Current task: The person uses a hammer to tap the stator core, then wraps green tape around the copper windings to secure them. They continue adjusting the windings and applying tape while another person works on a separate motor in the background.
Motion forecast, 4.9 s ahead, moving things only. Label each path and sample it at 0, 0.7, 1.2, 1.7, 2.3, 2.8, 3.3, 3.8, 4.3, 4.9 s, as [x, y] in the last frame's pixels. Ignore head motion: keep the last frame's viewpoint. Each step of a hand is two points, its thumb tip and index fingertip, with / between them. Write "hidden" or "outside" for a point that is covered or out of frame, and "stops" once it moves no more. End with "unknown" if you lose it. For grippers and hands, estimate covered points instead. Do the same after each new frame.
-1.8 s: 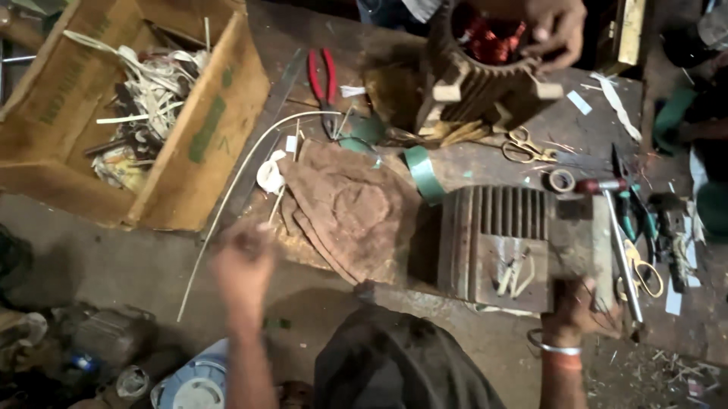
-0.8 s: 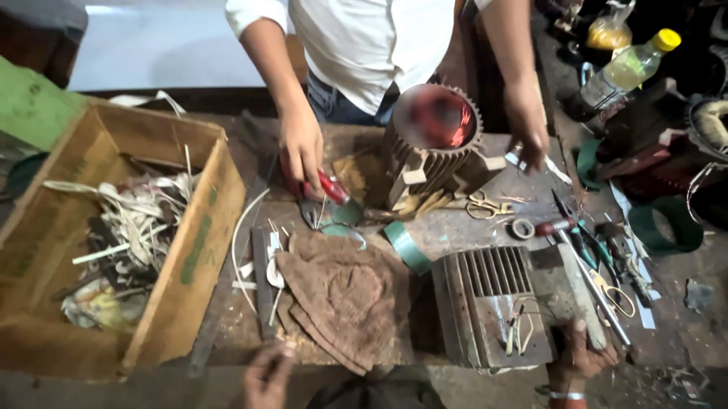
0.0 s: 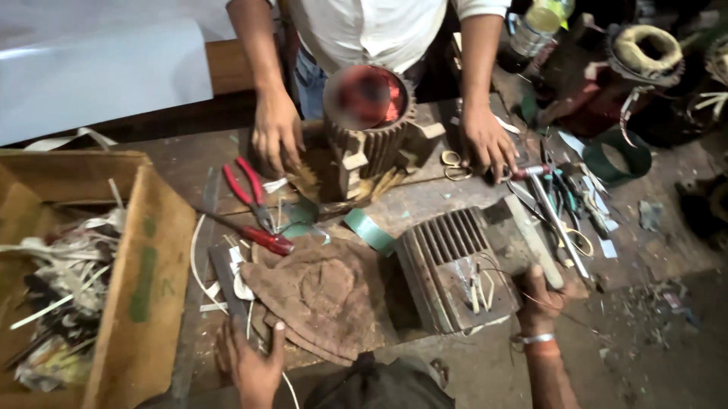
grey finned motor housing with white leads: [464, 269] [465, 272] [483, 259] [518, 178] [523, 151] stops
stator with copper windings: [370, 119] [370, 119] [370, 119] [370, 119] [370, 119] [370, 119] [370, 119] [373, 113] [365, 127] [425, 263]
brown cloth rag: [318, 295] [318, 295] [318, 295] [318, 295] [318, 295] [267, 289] [278, 290] stops
worn yellow-brown mat: [341, 187] [341, 187] [341, 187] [341, 187] [341, 187] [341, 187] [341, 187] [348, 183] [345, 193] [386, 243]
left hand: [283, 321]/[229, 309] [413, 301]/[394, 269] [450, 279]/[422, 247] [494, 192]/[461, 170] [442, 231]/[413, 209] [312, 265]/[304, 257] [356, 218]/[360, 225] [365, 184]/[375, 193] [363, 194]/[374, 209] [421, 320]/[420, 328]
right hand: [538, 250]/[539, 243] [529, 295]/[530, 294] [542, 276]/[562, 265] [589, 168]/[607, 162] [587, 129]/[587, 126] [564, 191]/[574, 186] [413, 172]/[425, 160] [392, 135]/[393, 121] [401, 185]/[394, 168] [472, 332]/[467, 299]

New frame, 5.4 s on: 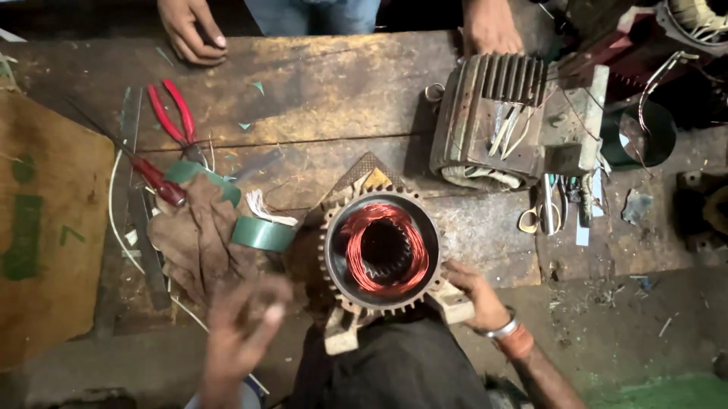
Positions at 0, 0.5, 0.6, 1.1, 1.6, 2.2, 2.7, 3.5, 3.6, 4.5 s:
stator with copper windings: [381, 250] [379, 254] [377, 252] [368, 257] [373, 260] [362, 263] [377, 252] [377, 252] [377, 252] [377, 236]
roll of green insulation film: [638, 135] [638, 135] [638, 135] [638, 135] [638, 135] [650, 134] [573, 218] [473, 349] [497, 335] [446, 237]
left hand: [299, 311]/[298, 286] [379, 270]/[355, 213] [375, 269]/[354, 214] [361, 265]/[345, 230] [339, 269]/[327, 237] [333, 272]/[319, 239] [488, 327]/[477, 297] [406, 341]/[415, 311] [380, 292]/[371, 274] [354, 252]/[351, 215]
right hand: [436, 306]/[430, 274] [473, 303]/[454, 256] [499, 319]/[488, 255] [337, 268]/[363, 146] [395, 268]/[391, 205] [618, 168]/[634, 144] [604, 224]/[605, 211] [500, 337]/[509, 327] [509, 295]/[519, 287] [416, 216]/[402, 206]

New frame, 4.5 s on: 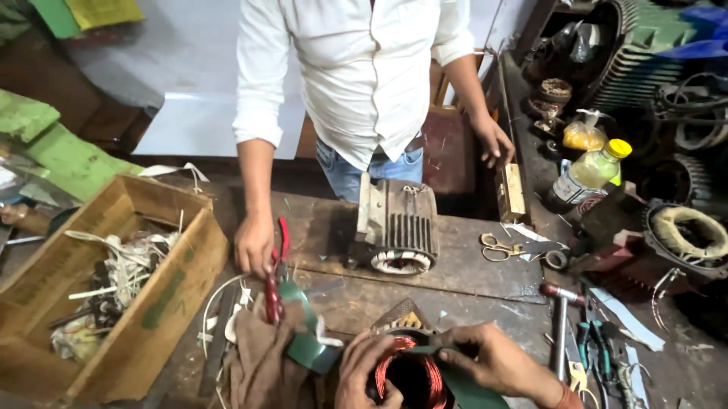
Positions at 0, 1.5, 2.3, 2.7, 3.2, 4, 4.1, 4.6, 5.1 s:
short green insulation strip: [312, 352] [326, 348] [333, 377] [315, 371] [409, 394] [485, 324] [509, 318] [460, 331] [460, 331]
short green insulation strip: [298, 301] [298, 301] [298, 301] [298, 301] [298, 301] [298, 301] [298, 301] [298, 301] [431, 347]
roll of green insulation film: [466, 381] [521, 377] [507, 361] [503, 360] [503, 363] [503, 363] [503, 363] [509, 361] [505, 346]
left hand: [383, 386]/[388, 348] [335, 362]/[315, 336] [321, 359]/[315, 347] [307, 348]/[303, 346] [392, 375]/[388, 360] [316, 329]/[323, 324] [290, 322]/[287, 314] [302, 285]/[302, 276] [407, 351]/[404, 344]
right hand: [443, 358]/[432, 347] [547, 363]/[563, 351] [509, 347]/[515, 343] [502, 350]/[505, 346] [450, 392]/[438, 366] [498, 337]/[501, 326] [514, 330]/[517, 321] [535, 365]/[542, 363] [461, 359]/[463, 343]

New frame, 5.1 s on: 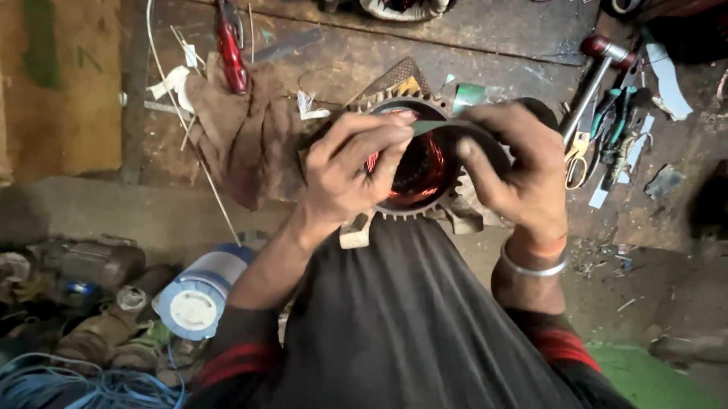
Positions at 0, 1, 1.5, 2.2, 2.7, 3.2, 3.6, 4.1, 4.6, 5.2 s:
short green insulation strip: [438, 126] [436, 137] [419, 158] [405, 151] [417, 161] [402, 155] [387, 158] [376, 152] [378, 145] [372, 144]
left hand: [404, 133]/[403, 124] [391, 174]/[361, 135] [394, 176]/[361, 167] [395, 168]/[368, 162] [393, 161]/[367, 168] [396, 179]/[371, 171] [385, 184]/[369, 174] [361, 173]/[351, 152] [371, 160]/[365, 141] [358, 162]/[350, 167]
right hand: [473, 140]/[480, 120] [454, 142]/[452, 127] [454, 151]/[440, 134] [443, 147]/[422, 128] [448, 164]/[421, 141] [446, 147]/[423, 135] [437, 157]/[402, 134] [419, 149]/[390, 126] [403, 146]/[381, 117] [413, 149]/[388, 130]

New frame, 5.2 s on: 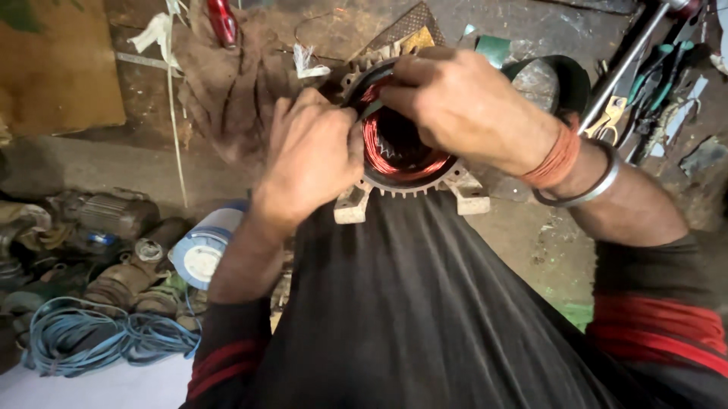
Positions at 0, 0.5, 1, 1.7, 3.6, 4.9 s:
short green insulation strip: [372, 109] [399, 97] [398, 95] [392, 94] hidden hidden
left hand: [355, 130]/[347, 134] [378, 110]/[374, 97] [375, 102]/[368, 98] [373, 99]/[362, 99] [409, 91]/[410, 79] [388, 109]/[389, 70]
right hand: [417, 117]/[389, 95] [443, 113]/[436, 95] [432, 99]/[424, 83] [422, 95]/[413, 80] [432, 134]/[448, 109] [416, 138]/[447, 120]

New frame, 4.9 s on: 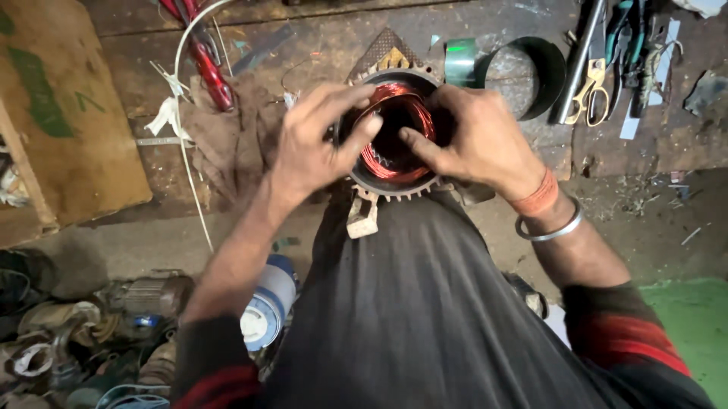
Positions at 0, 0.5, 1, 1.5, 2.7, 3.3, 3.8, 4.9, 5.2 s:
left hand: [376, 116]/[368, 83] [413, 157]/[387, 71] [419, 151]/[390, 72] [379, 148]/[353, 147] [382, 142]/[362, 160] [366, 105]/[364, 98] [372, 96]/[358, 99] [398, 164]/[351, 117] [388, 156]/[358, 121]
right hand: [409, 138]/[434, 115] [422, 140]/[436, 130] [424, 154]/[422, 128] [432, 145]/[435, 121] [427, 170]/[435, 133] [411, 91]/[408, 81] [414, 85]/[417, 85] [417, 132]/[427, 91] [408, 113]/[418, 92]

